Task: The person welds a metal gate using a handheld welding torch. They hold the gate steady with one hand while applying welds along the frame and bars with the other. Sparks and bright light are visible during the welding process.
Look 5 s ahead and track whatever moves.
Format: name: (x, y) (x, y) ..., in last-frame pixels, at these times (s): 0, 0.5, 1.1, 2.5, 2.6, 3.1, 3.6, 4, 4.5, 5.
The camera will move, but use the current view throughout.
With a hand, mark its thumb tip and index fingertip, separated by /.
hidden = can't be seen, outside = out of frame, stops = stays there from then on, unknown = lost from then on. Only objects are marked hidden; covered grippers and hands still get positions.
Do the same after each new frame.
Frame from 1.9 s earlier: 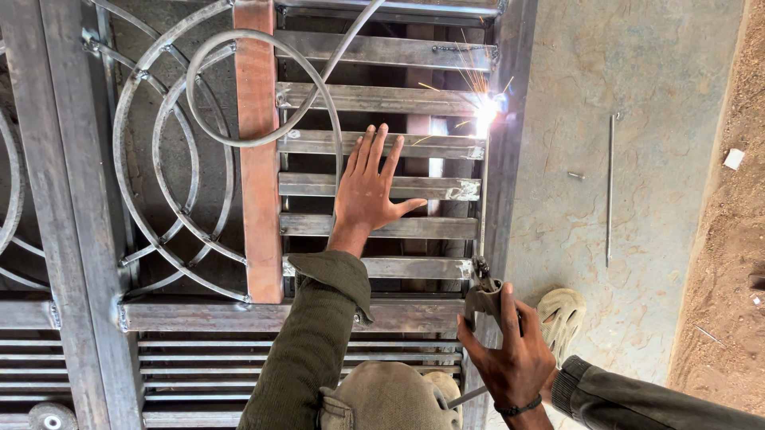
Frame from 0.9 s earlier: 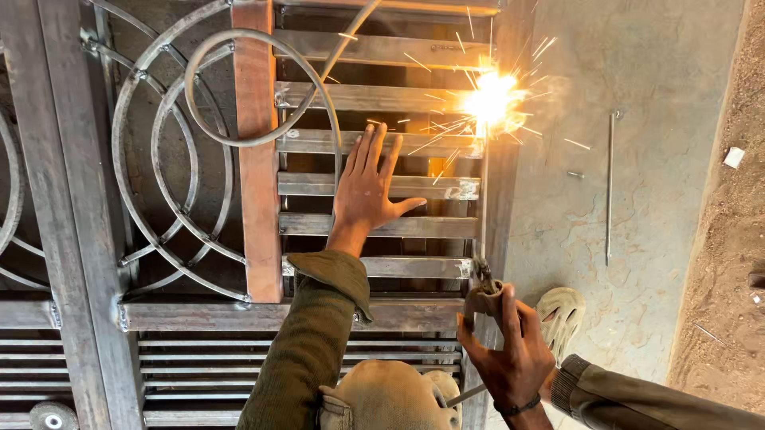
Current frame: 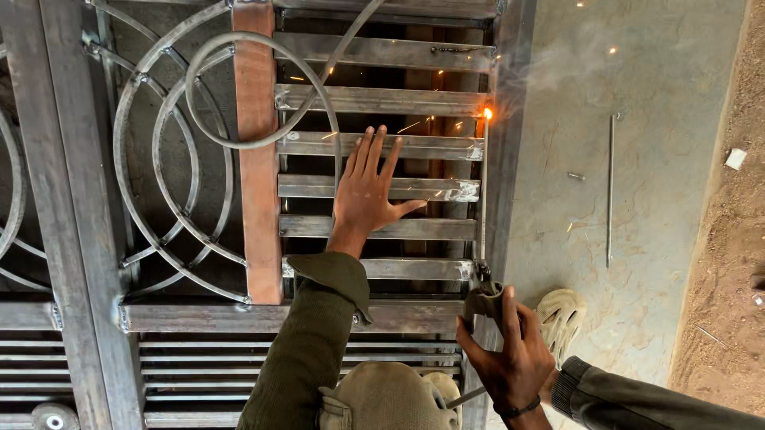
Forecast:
black welding electrode holder with rod: (484, 300) (487, 303) (488, 305) (575, 370) (570, 371) (509, 341) (526, 343) (499, 323) (497, 316) (502, 317)
left hand: (423, 205)/(398, 138) (423, 207)/(400, 138) (424, 208)/(399, 138) (445, 148)/(402, 46) (440, 146)/(398, 43) (440, 199)/(401, 122) (433, 199)/(396, 127) (421, 196)/(403, 119) stops
right hand: (462, 320)/(511, 284) (461, 319)/(514, 284) (461, 325)/(515, 289) (502, 359)/(632, 371) (493, 358)/(623, 363) (474, 357)/(548, 327) (487, 366)/(568, 327) (470, 345)/(530, 313) (472, 335)/(526, 301) (474, 333)/(536, 302)

